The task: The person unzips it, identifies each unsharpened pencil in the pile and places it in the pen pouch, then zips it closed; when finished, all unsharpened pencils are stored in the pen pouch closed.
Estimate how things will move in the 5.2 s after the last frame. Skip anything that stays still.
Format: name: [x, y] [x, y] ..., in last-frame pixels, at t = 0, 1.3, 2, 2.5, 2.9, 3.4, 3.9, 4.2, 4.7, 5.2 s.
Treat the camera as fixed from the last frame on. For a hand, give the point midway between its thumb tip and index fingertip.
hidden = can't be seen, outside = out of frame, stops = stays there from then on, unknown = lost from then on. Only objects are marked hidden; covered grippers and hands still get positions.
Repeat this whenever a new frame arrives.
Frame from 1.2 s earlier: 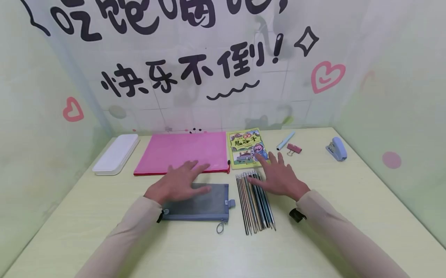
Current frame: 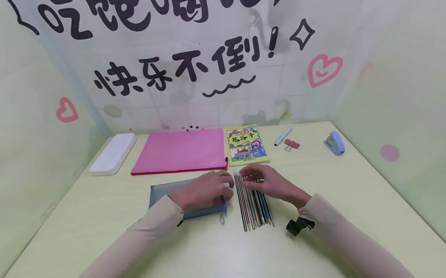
gray-blue mesh pen pouch: [187, 199] [201, 202] [200, 200] [202, 194] [201, 190] [200, 189] [197, 190] [196, 192] [202, 194] [207, 193]
left hand: [229, 204] [217, 159] [215, 155] [208, 146] [204, 143] [202, 143] [203, 145] [207, 146] [211, 147] [214, 173]
right hand: [243, 180] [225, 165] [216, 175] [217, 198] [220, 213] [222, 225] [216, 217] [213, 188] [209, 185] [217, 183]

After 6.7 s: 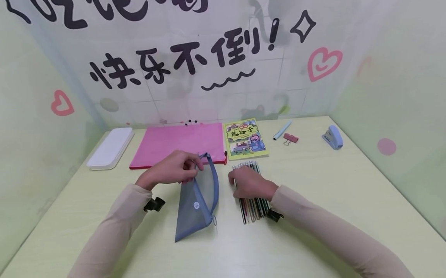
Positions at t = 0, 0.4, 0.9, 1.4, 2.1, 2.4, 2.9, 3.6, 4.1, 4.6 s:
black-and-white striped unsharpened pencil: [240, 198] [239, 197] [222, 172] [212, 182] hidden hidden hidden hidden hidden hidden
tan unsharpened pencil: hidden hidden hidden hidden hidden hidden hidden [247, 194] [243, 194] [226, 172]
left hand: [198, 173] [201, 172] [205, 167] [208, 164] stops
right hand: [235, 193] [233, 192] [221, 165] [211, 176] [237, 181] [248, 184] [249, 189] [241, 194] [239, 193] [224, 166]

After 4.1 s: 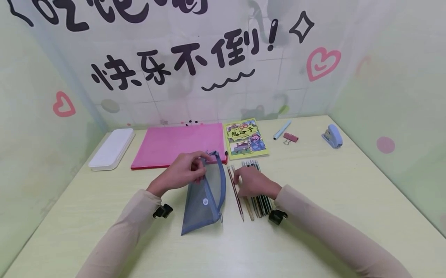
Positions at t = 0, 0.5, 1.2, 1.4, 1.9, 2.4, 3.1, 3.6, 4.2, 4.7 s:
tan unsharpened pencil: [244, 193] [227, 171] [213, 186] hidden hidden hidden hidden hidden hidden hidden
tan unsharpened pencil: hidden hidden hidden hidden [255, 192] [251, 191] [243, 183] [219, 172] hidden hidden
green sharpened pencil: hidden hidden hidden hidden [250, 190] [246, 190] [241, 193] stops
right hand: [240, 192] [224, 166] [213, 182] [218, 180] [251, 183] [250, 190] [239, 181] [218, 174] [226, 177] [254, 181]

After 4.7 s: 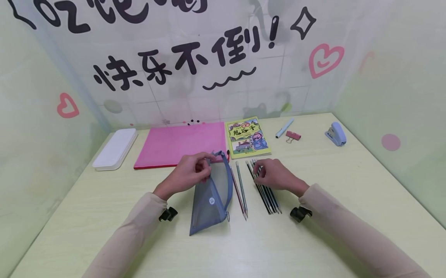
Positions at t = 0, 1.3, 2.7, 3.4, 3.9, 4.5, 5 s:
dark unsharpened pencil: [263, 188] [234, 174] hidden hidden hidden hidden hidden
black striped unsharpened pencil: hidden hidden hidden [266, 189] [261, 190] [252, 182] [230, 179]
green sharpened pencil: hidden hidden hidden hidden [281, 196] [276, 188] [276, 188]
right hand: [256, 180] [232, 170] [255, 173] [261, 182] [257, 184] [247, 175] [229, 168]

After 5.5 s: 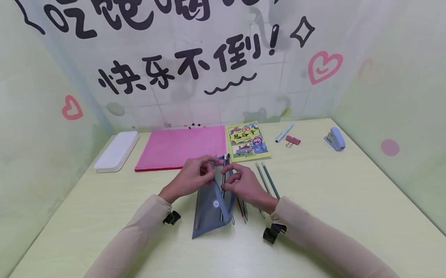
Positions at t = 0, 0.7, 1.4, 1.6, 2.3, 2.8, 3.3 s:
gray-blue mesh pen pouch: [213, 198] [213, 198] [212, 197] [211, 197] [213, 186] [202, 191] [201, 190]
left hand: [218, 170] [218, 169] [215, 168] [215, 169] [213, 221] [202, 227] [193, 229]
right hand: [222, 182] [225, 185] [226, 221] [226, 220] [218, 213] [216, 170] [223, 156]

